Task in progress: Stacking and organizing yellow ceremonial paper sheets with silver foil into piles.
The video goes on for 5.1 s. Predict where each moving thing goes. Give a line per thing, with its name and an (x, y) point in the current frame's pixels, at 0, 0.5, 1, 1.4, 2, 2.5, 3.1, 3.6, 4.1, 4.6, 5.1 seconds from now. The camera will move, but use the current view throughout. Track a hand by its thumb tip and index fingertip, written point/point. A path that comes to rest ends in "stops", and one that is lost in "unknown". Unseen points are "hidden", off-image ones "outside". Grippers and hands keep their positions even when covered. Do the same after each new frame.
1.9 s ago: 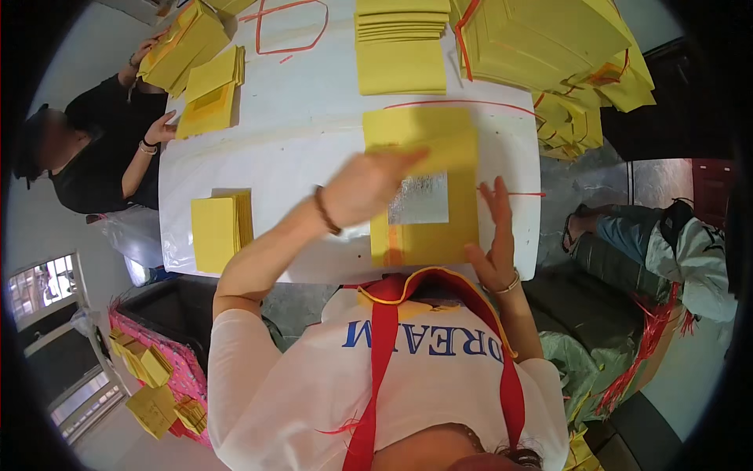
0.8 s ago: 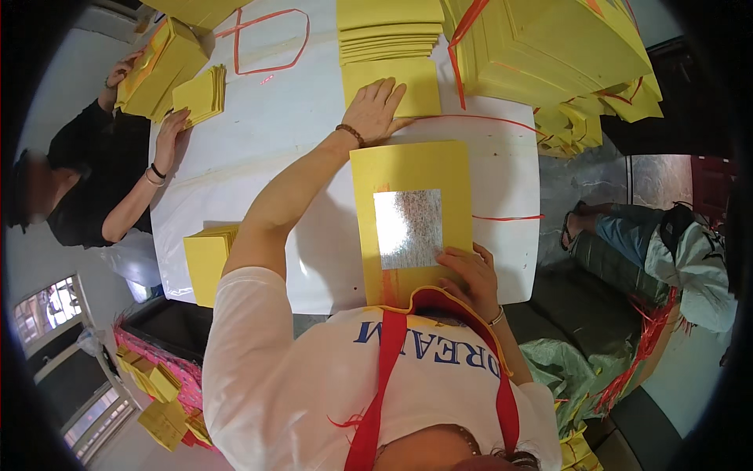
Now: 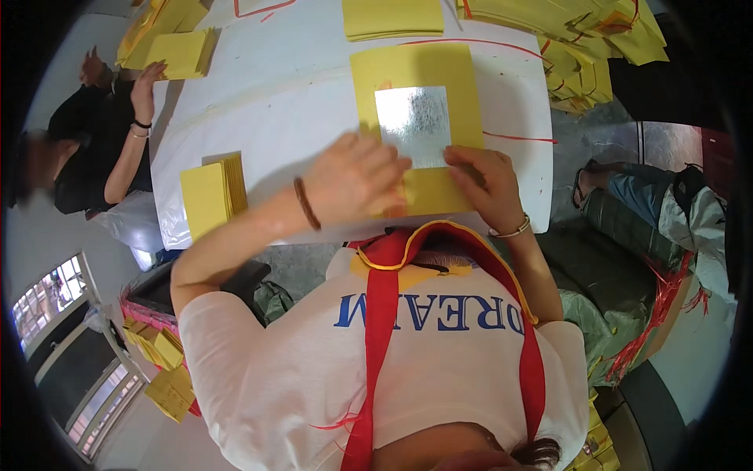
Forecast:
bundle of yellow foil paper sheets: (416, 127) (416, 133) (418, 130) (416, 129) (414, 128) (415, 127) (416, 127) (416, 128) (417, 125) (416, 154) (417, 128)
left hand: (389, 194)/(406, 167) (390, 208)/(398, 178) (383, 182)/(384, 181) (377, 178)/(383, 179) (389, 205)/(420, 177) (385, 203)/(406, 181) (391, 219)/(414, 189) (385, 194)/(395, 181) (364, 166)/(387, 140) (378, 188)/(386, 169) (376, 137)/(369, 129)
right hand: (456, 174)/(453, 155) (462, 162)/(454, 143) (458, 191)/(459, 136) (461, 189)/(462, 132) (457, 162)/(458, 129) (461, 165)/(460, 130) (468, 161)/(461, 142) (472, 164)/(464, 138) (469, 168)/(467, 146) (470, 191)/(465, 171) (463, 141)/(470, 117)

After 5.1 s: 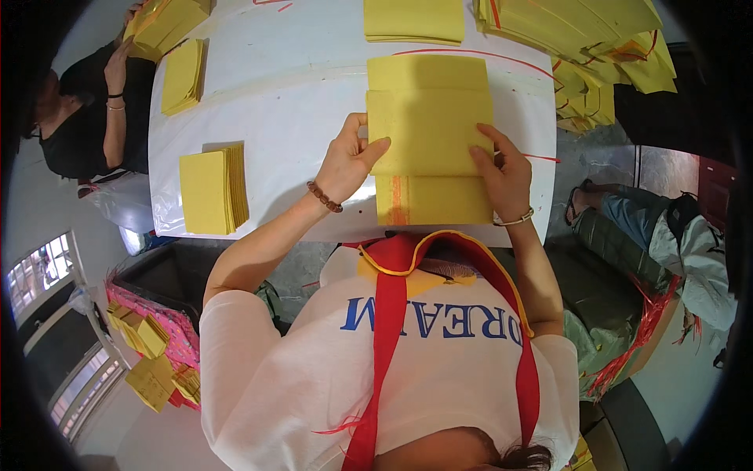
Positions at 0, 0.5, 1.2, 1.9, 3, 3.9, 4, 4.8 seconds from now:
bundle of yellow foil paper sheets: (429, 134) (429, 134) (429, 131) (417, 13) (416, 27) (416, 27) (416, 27) hidden
left hand: (388, 139)/(380, 130) (440, 162)/(457, 122) (433, 171)/(451, 134) (422, 24)/(435, 7) (384, 142)/(381, 106) (395, 218)/(405, 192) (396, 217)/(404, 191) (387, 184)/(382, 184)
right hand: (472, 152)/(481, 128) (471, 152)/(478, 132) (467, 196)/(466, 159) (453, 210)/(463, 162) (458, 204)/(465, 160) (477, 207)/(470, 176) (478, 208)/(470, 176) (469, 208)/(471, 165)

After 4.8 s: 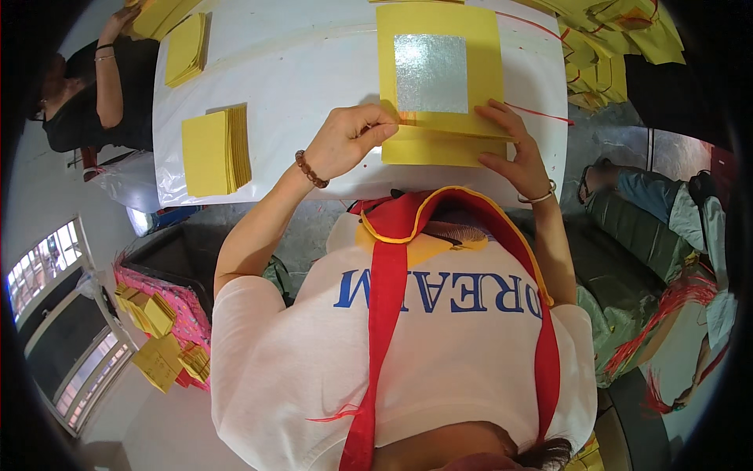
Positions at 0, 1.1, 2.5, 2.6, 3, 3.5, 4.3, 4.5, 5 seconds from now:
bundle of yellow foil paper sheets: (437, 78) (436, 76) (437, 75) (436, 75) (436, 76) (438, 75) (436, 76) (437, 73) (441, 98)
left hand: (392, 131)/(387, 133) (402, 164)/(418, 139) (397, 170)/(419, 139) (396, 165)/(415, 138) (393, 131)/(404, 120) (398, 171)/(418, 139) (395, 148)/(406, 134) (399, 130)/(404, 105) (376, 127)/(400, 112)
right hand: (479, 160)/(480, 114) (490, 135)/(482, 116) (492, 122)/(489, 102) (491, 122)/(489, 103) (494, 131)/(488, 108) (492, 125)/(488, 106) (494, 127)/(490, 106) (490, 127)/(487, 109) (493, 140)/(492, 118)

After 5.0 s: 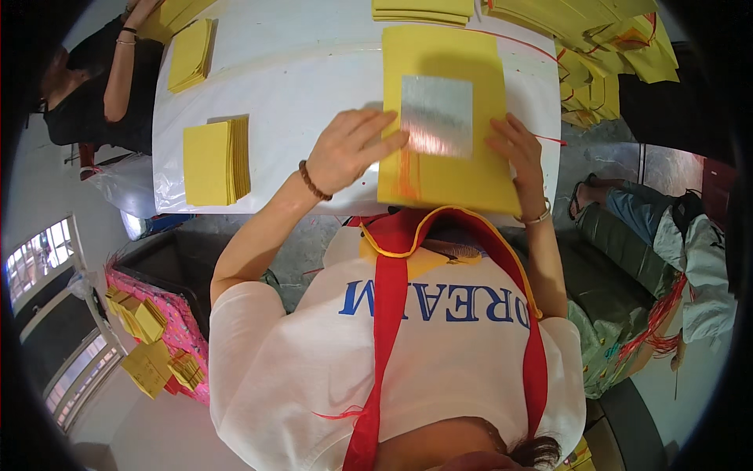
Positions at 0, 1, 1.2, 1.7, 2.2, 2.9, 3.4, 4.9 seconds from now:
bundle of yellow foil paper sheets: (441, 120) (440, 110) (440, 111) (441, 114) (453, 89) (451, 83) (453, 80) outside
left hand: (377, 146)/(401, 133) (387, 122)/(380, 102) (387, 121)/(384, 99) (451, 139)/(465, 101) (426, 139)/(441, 108) (423, 142)/(444, 120) (408, 122)/(433, 109) (425, 23)/outside
right hand: (489, 162)/(489, 141) (480, 133)/(481, 119) (479, 132)/(479, 120) (477, 134)/(478, 124) (437, 174)/(441, 150) (438, 169)/(444, 138) (481, 161)/(471, 133) (494, 183)/(500, 170)

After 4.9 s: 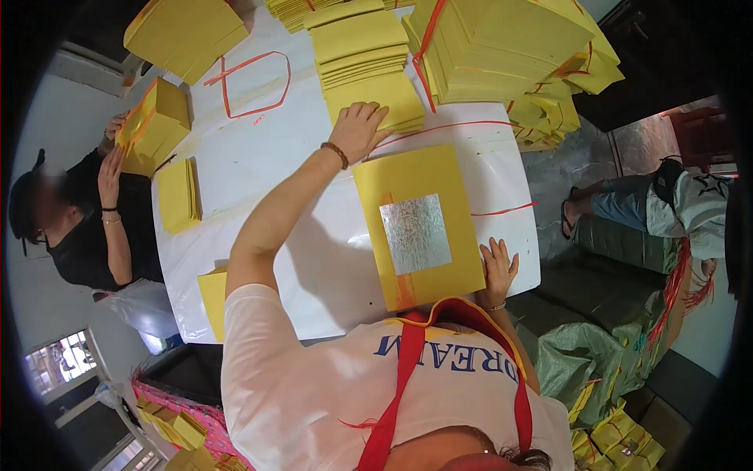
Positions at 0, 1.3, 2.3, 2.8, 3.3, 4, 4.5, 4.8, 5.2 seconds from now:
bundle of yellow foil paper sheets: (418, 232) (418, 223) (417, 223) (418, 225) (417, 225) (415, 223) (430, 261) (425, 236) (419, 230)
left hand: (384, 131)/(384, 106) (401, 302)/(403, 284) (391, 280)/(391, 277) (395, 293)/(410, 288) (399, 308)/(411, 288) (391, 281)/(395, 264) (389, 299)/(403, 286) (384, 265)/(383, 255) (382, 242)/(383, 238)
right hand: (481, 262)/(484, 249) (481, 237)/(457, 238) (483, 231)/(455, 235) (489, 233)/(455, 234) (488, 228)/(456, 235) (460, 242)/(456, 224) (470, 278)/(462, 265) (463, 259)/(460, 235) (460, 240)/(463, 207)

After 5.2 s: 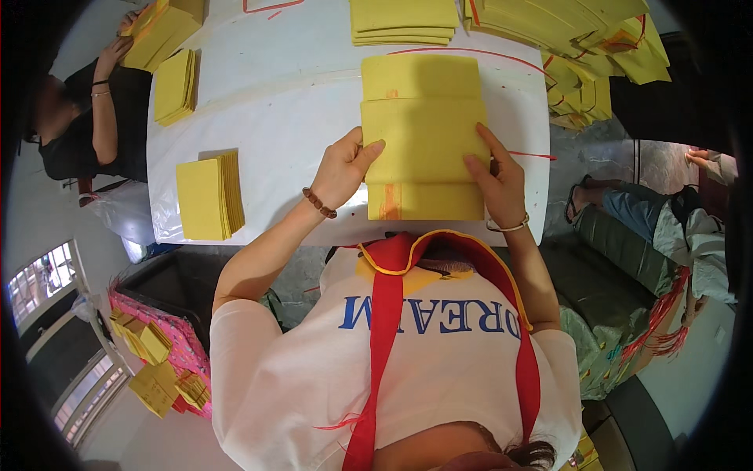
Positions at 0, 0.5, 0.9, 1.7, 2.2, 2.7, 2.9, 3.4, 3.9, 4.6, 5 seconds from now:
bundle of yellow foil paper sheets: (424, 140) (462, 128) (480, 124) (477, 127) (373, 8) outside outside (409, 2) (414, 29) stops
left hand: (380, 142)/(382, 142) (354, 125)/(347, 92) (398, 157)/(415, 129) (397, 166)/(420, 140) (297, 40)/(306, 24) (393, 10)/outside (394, 29)/(408, 11) (411, 27)/(407, 8) (396, 217)/(412, 169) (390, 215)/(399, 184) (386, 197)/(388, 190)
right hand: (467, 163)/(477, 130) (453, 151)/(466, 119) (448, 153)/(456, 122) (419, 194)/(432, 155) (486, 188)/(495, 160) (473, 198)/(482, 174) (474, 197)/(480, 175) (501, 179)/(494, 150) (473, 172)/(456, 168) (488, 162)/(459, 166) (492, 162)/(461, 166)

